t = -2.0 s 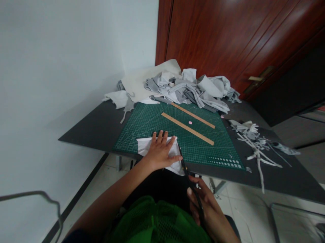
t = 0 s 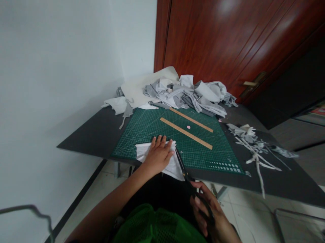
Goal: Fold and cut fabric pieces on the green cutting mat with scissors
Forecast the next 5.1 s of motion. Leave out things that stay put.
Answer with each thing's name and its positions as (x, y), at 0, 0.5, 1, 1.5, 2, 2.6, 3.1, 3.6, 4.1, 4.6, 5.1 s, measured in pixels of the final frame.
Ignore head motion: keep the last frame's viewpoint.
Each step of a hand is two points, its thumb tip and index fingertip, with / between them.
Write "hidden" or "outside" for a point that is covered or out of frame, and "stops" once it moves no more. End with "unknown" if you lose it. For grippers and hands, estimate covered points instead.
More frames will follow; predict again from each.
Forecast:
white fabric piece: (165, 159) (162, 161) (161, 158) (160, 156) (158, 161) (158, 161) (160, 162) (161, 162) stops
black scissors: (189, 180) (186, 182) (185, 181) (184, 182) (186, 183) (182, 173) (195, 179) (237, 182) (216, 180) (193, 186) (191, 181)
left hand: (173, 152)/(172, 141) (169, 152)/(172, 153) (170, 152)/(170, 150) (172, 149)/(164, 135) (174, 158)/(166, 144) (170, 153)/(169, 154) (170, 152)/(169, 143) (171, 152)/(171, 145) (171, 151)/(176, 147) (172, 151)/(174, 141) (172, 154)/(174, 140)
right hand: (194, 195)/(190, 185) (191, 189)/(186, 182) (190, 190)/(184, 183) (189, 189)/(184, 182) (192, 192)/(187, 184) (186, 177)/(182, 174) (202, 187)/(196, 181) (242, 187)/(238, 184) (226, 192)/(218, 184) (199, 199)/(196, 191) (192, 192)/(191, 185)

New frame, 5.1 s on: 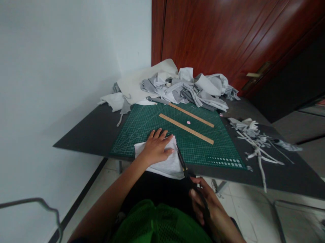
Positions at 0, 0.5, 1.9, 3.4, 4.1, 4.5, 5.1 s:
black scissors: (190, 177) (190, 175) (189, 177) (185, 172) (185, 172) (183, 167) (182, 166)
right hand: (191, 189)/(190, 181) (189, 186)/(189, 179) (190, 188)/(190, 181) (184, 180)/(184, 173) (185, 179)/(186, 173) (184, 172)/(185, 168) (182, 172)/(184, 168)

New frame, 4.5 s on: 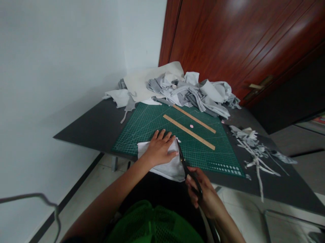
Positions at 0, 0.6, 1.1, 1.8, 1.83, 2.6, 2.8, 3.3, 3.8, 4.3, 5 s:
black scissors: (186, 169) (185, 169) (186, 170) (185, 166) (185, 166) (186, 166) (186, 166) (185, 166) (185, 166) (186, 166) (196, 160)
right hand: (188, 175)/(188, 171) (187, 175)/(186, 171) (185, 176)/(185, 171) (186, 171)/(187, 168) (186, 171)/(187, 167) (187, 171)/(187, 166) (186, 171)/(186, 167) (185, 172)/(186, 166) (185, 172)/(186, 167) (186, 171)/(187, 167) (203, 166)/(199, 166)

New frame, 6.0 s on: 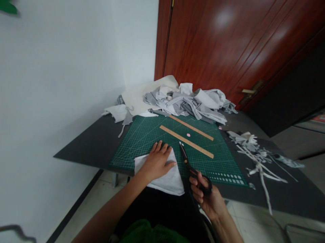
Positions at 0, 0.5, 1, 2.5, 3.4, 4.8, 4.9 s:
white fabric piece: (162, 174) (165, 169) (171, 149) (169, 141) (166, 144) (169, 140) (170, 140)
black scissors: (191, 169) (219, 168) (244, 164) (216, 131) (218, 132) stops
left hand: (175, 163)/(172, 149) (170, 149)/(168, 150) (175, 132)/(172, 133) (172, 125)/(168, 128) (168, 125)/(167, 128) (161, 126)/(161, 128) (162, 127)/(161, 128)
right hand: (198, 173)/(195, 175) (227, 174)/(221, 173) (249, 166)/(244, 167) (213, 135)/(211, 132) (171, 162)/(169, 159) (189, 149)/(189, 148) (188, 147)/(189, 149)

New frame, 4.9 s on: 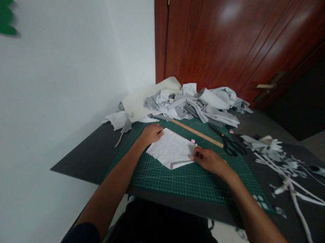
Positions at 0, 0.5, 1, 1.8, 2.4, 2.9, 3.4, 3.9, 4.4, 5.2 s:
white fabric piece: (172, 148) (171, 147) (172, 142) (188, 142) (182, 170) stops
left hand: (163, 133)/(162, 134) (162, 132)/(163, 131) (162, 125)/(163, 128) (175, 129)/(172, 128) (191, 144)/(189, 145) (193, 147)/(187, 151) (194, 150)/(186, 157) (194, 149)/(190, 149) (194, 149)/(189, 152) (194, 149)/(185, 146)
right hand: (192, 157)/(194, 159) (193, 151)/(191, 146) (196, 145)/(197, 142) (214, 133)/(212, 136) (191, 149)/(188, 151) (193, 147)/(191, 149) stops

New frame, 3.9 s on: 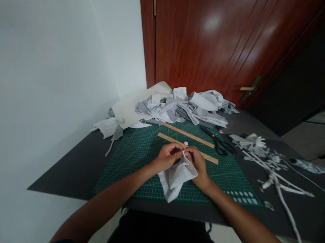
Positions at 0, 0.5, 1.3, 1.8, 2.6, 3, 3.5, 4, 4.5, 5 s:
white fabric piece: (176, 177) (177, 177) (176, 177) (191, 161) (182, 155) (183, 161) (184, 155) (182, 153) (178, 148) (176, 147)
left hand: (187, 153)/(182, 153) (186, 153)/(182, 156) (186, 153)/(178, 151) (193, 189)/(193, 151) (182, 146)/(179, 145) (186, 156)/(184, 147) (182, 146)/(173, 141) (181, 145)/(181, 145) (175, 138)/(176, 141) (174, 136)/(171, 145)
right hand: (186, 154)/(183, 154) (187, 152)/(185, 156) (186, 153)/(183, 155) (205, 141)/(201, 146) unknown

